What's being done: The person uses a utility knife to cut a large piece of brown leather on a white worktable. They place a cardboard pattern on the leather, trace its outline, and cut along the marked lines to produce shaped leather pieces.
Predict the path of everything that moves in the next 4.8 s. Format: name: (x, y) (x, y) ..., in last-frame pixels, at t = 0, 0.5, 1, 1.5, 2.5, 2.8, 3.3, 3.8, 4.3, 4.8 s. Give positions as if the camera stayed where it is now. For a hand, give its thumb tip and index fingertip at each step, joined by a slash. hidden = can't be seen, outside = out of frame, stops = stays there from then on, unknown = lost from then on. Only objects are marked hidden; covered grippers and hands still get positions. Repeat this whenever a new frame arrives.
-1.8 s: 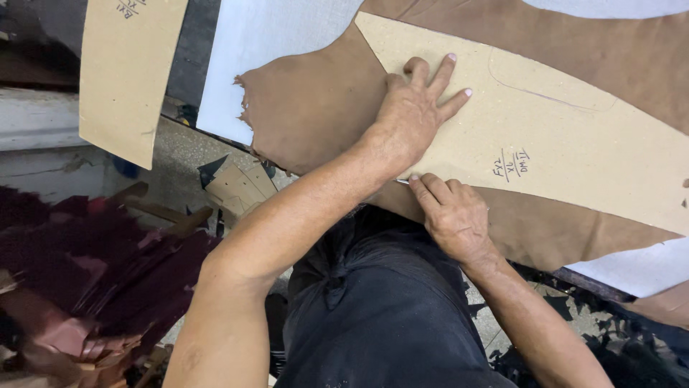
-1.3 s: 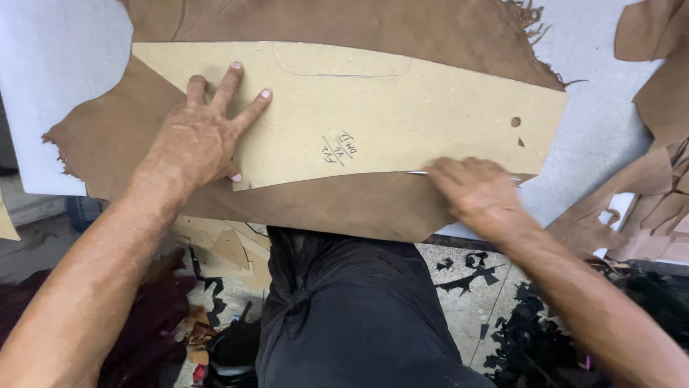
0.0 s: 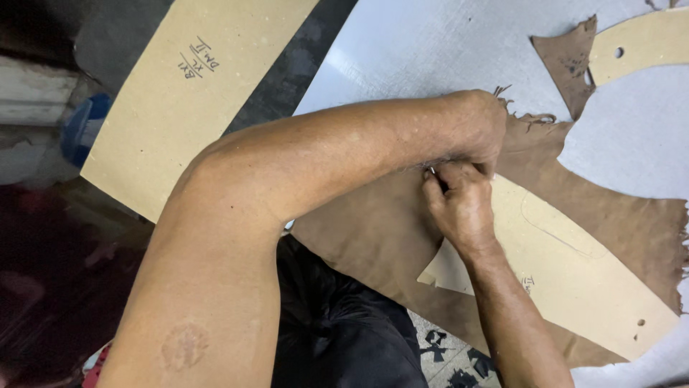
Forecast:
metal utility knife: (435, 175) (444, 259) (409, 297) (430, 284) (497, 305) (512, 307) (497, 293) (498, 239) (489, 244) (517, 205)
tapered brown leather panel: hidden hidden hidden hidden (499, 243) (500, 245) (486, 249) (515, 276) (509, 275) (513, 265)
brown leather hide: (366, 232) (366, 232) (366, 232) (366, 232) (370, 238) (390, 235) (393, 238) (391, 236) (345, 219) (375, 231)
left hand: (474, 178)/(468, 155) (448, 156)/(461, 167) (463, 202)/(472, 176) (447, 202)/(487, 157) (423, 215)/(434, 202) (491, 204)/(492, 175) (483, 202)/(484, 178) (411, 175)/(412, 162) (412, 127)/(409, 128) (423, 209)/(413, 191)
right hand: (429, 173)/(431, 162) (443, 268)/(446, 258) (404, 312)/(410, 305) (442, 303)/(442, 285) (515, 303)/(517, 292) (521, 312)/(532, 298) (505, 296)/(522, 278) (499, 242)/(509, 232) (494, 252)/(498, 242) (515, 219)/(520, 216)

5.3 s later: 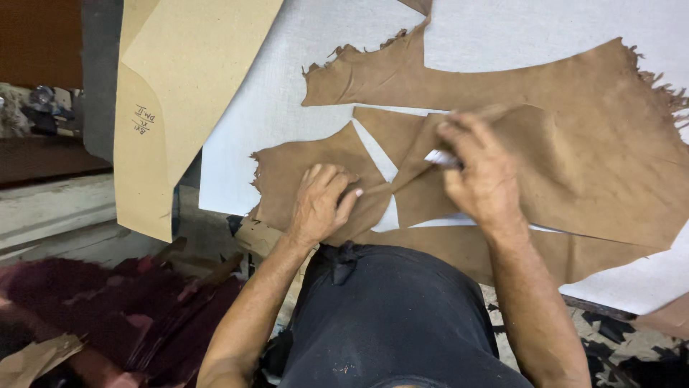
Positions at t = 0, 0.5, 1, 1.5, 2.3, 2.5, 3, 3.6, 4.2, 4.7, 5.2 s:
metal utility knife: (442, 158) (448, 236) (468, 227) (502, 139) (406, 197) (405, 198) (561, 217) (610, 200) (631, 206) (633, 212) (647, 225)
tapered brown leather panel: (511, 172) (541, 197) (539, 206) (538, 179) (538, 179) (538, 179) (524, 181) (423, 150) (416, 154) stops
brown leather hide: (318, 194) (320, 185) (322, 183) (318, 190) (318, 190) (318, 190) (318, 190) (318, 190) (323, 211) (316, 211) (316, 211)
left hand: (361, 193)/(354, 180) (395, 182)/(381, 184) (399, 184)/(384, 182) (386, 182)/(384, 178) (395, 185)/(390, 178) (391, 186)/(391, 179) (421, 174)/(399, 162) (298, 138)/(270, 109) (560, 289)/(582, 222) (538, 223)/(563, 174) (535, 222)/(556, 178)
right hand: (441, 158)/(440, 132) (434, 243)/(442, 242) (449, 234)/(451, 240) (509, 153)/(515, 130) (406, 212)/(407, 194) (407, 215)/(408, 198) (551, 228)/(561, 224) (589, 201)/(600, 216) (603, 204)/(605, 214) (604, 208)/(606, 218) (645, 230)/(639, 211)

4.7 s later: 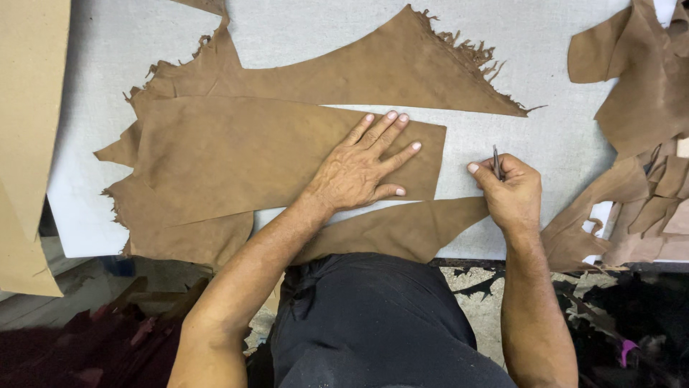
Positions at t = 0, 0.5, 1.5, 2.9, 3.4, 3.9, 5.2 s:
metal utility knife: (496, 164) (504, 174) (455, 180) (446, 171) (472, 193) (438, 165) (470, 185)
left hand: (408, 195)/(419, 143) (404, 195)/(414, 149) (410, 187)/(413, 114) (404, 183)/(402, 113) stops
right hand: (472, 166)/(478, 174) (504, 179)/(494, 163) (443, 165)/(447, 159) (444, 165)/(448, 158) (456, 177)/(462, 170) (436, 162)/(438, 156) (454, 175)/(456, 166)

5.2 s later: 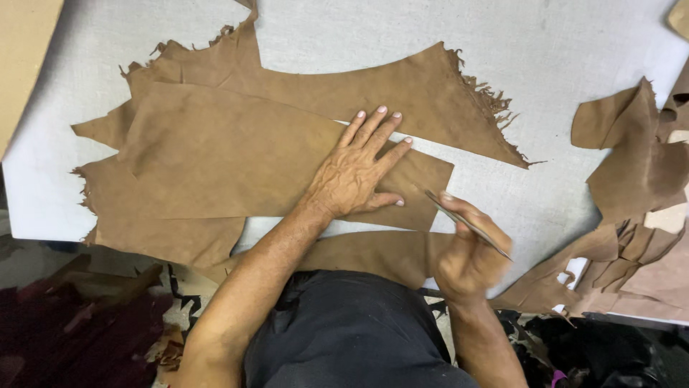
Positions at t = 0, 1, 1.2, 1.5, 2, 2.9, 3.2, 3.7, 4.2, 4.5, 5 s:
metal utility knife: (469, 224) (488, 214) (446, 187) (438, 177) (434, 181) (490, 199) (447, 195) (429, 184) (423, 178) stops
right hand: (455, 211)/(459, 204) (481, 211)/(485, 198) (431, 193)/(427, 191) (423, 187)/(419, 188) (429, 191)/(425, 186) (471, 204)/(468, 189) (433, 201)/(427, 197) (424, 193)/(421, 187) (423, 191)/(420, 185) (420, 188)/(421, 187) (420, 186)/(423, 185)

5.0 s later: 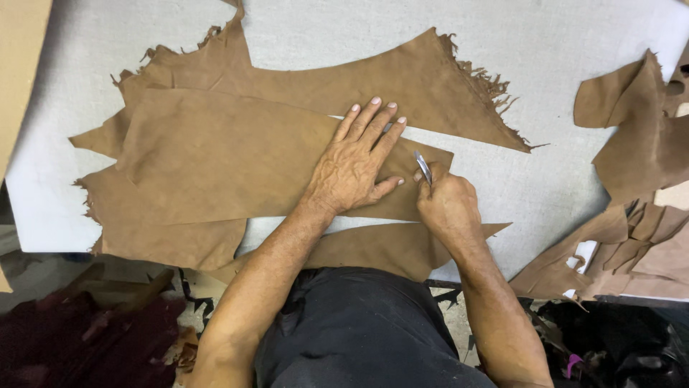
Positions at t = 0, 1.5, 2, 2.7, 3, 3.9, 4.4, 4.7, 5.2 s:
metal utility knife: (423, 168) (471, 203) (450, 190) (485, 215) (453, 191) (447, 191) (472, 212) (467, 200) (474, 181)
right hand: (421, 176)/(424, 175) (452, 185)/(450, 178) (449, 182)/(447, 176) (468, 205)/(471, 194) (457, 190)/(455, 183) (450, 192)/(449, 184) (452, 197)/(453, 186) (454, 190)/(455, 180) (466, 180)/(464, 170)

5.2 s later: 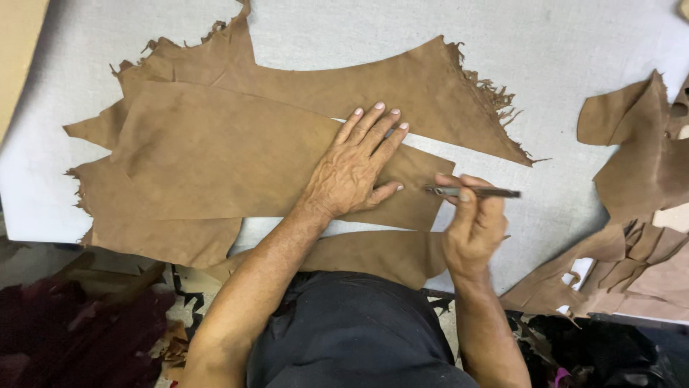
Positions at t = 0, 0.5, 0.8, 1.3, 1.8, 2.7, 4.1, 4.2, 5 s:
metal utility knife: (474, 192) (455, 188) (438, 176) (513, 188) (519, 208) (515, 195) (533, 199) (526, 197) (503, 209)
tapered brown leather panel: (269, 158) (269, 158) (269, 158) (269, 158) (269, 158) (278, 159) (301, 172) stops
left hand: (399, 187)/(404, 123) (400, 187)/(403, 124) (401, 188)/(405, 126) (401, 177)/(403, 115) (413, 189)/(403, 123) (402, 172)/(405, 140) (438, 189)/(440, 169) (440, 192)/(447, 158) (443, 195)/(449, 152)
right hand: (466, 190)/(465, 179) (436, 196)/(427, 194) (427, 187)/(421, 186) (484, 190)/(478, 187) (495, 197)/(495, 198) (493, 189)/(490, 189) (515, 214)/(518, 194) (516, 216)/(514, 193) (488, 194)/(490, 189)

